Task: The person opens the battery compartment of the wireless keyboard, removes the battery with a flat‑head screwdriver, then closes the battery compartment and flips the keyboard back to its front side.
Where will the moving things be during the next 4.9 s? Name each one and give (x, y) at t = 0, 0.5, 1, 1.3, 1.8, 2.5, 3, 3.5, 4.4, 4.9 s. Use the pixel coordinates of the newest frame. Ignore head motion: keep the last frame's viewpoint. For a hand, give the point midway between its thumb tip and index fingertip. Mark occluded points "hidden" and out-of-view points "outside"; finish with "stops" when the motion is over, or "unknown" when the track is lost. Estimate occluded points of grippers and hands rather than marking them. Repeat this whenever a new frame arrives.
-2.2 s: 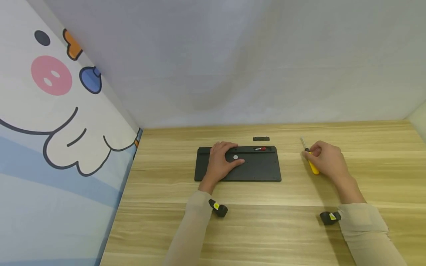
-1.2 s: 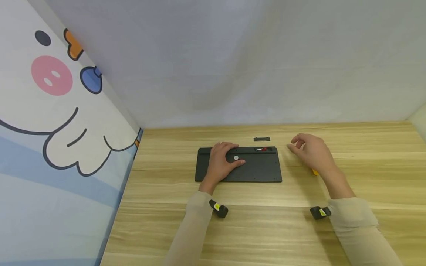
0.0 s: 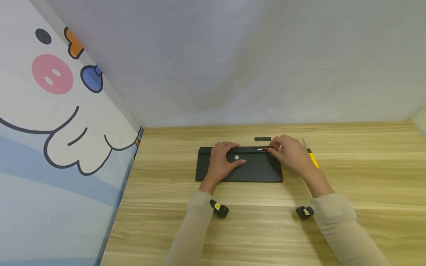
small red and silver battery: (262, 149) (262, 148) (262, 149) (265, 147) (278, 141) (284, 137) stops
right hand: (263, 148) (259, 149) (260, 149) (265, 147) (277, 142) (283, 137) (285, 138) (286, 139) (285, 138) (278, 136)

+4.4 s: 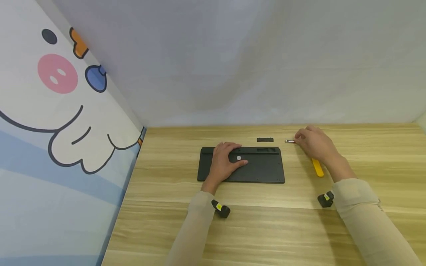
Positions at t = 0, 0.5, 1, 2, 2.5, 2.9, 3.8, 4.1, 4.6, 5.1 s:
black battery cover: (265, 140) (265, 140) (265, 140) (264, 139) (265, 138) (266, 138) (265, 144) (265, 147) stops
right hand: (288, 140) (281, 138) (268, 138) (261, 140) (261, 138) (263, 137) (263, 142) (263, 145) (262, 146) (261, 148)

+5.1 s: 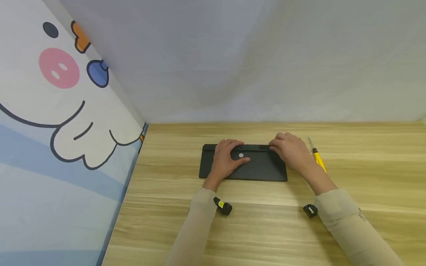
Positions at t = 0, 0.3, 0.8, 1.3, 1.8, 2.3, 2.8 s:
left hand: (242, 150) (242, 150) (242, 150) (243, 150) (243, 150) (248, 151) (263, 156)
right hand: (264, 146) (263, 148) (263, 149) (263, 148) (265, 149) (279, 150) (301, 154)

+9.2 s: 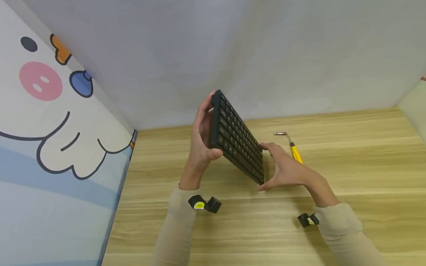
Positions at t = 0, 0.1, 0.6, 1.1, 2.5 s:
black wireless keyboard: (240, 140) (240, 140) (243, 138) (244, 138) (243, 151)
left hand: (214, 118) (211, 119) (210, 124) (212, 130) (204, 151)
right hand: (253, 164) (254, 163) (262, 156) (270, 152) (273, 150)

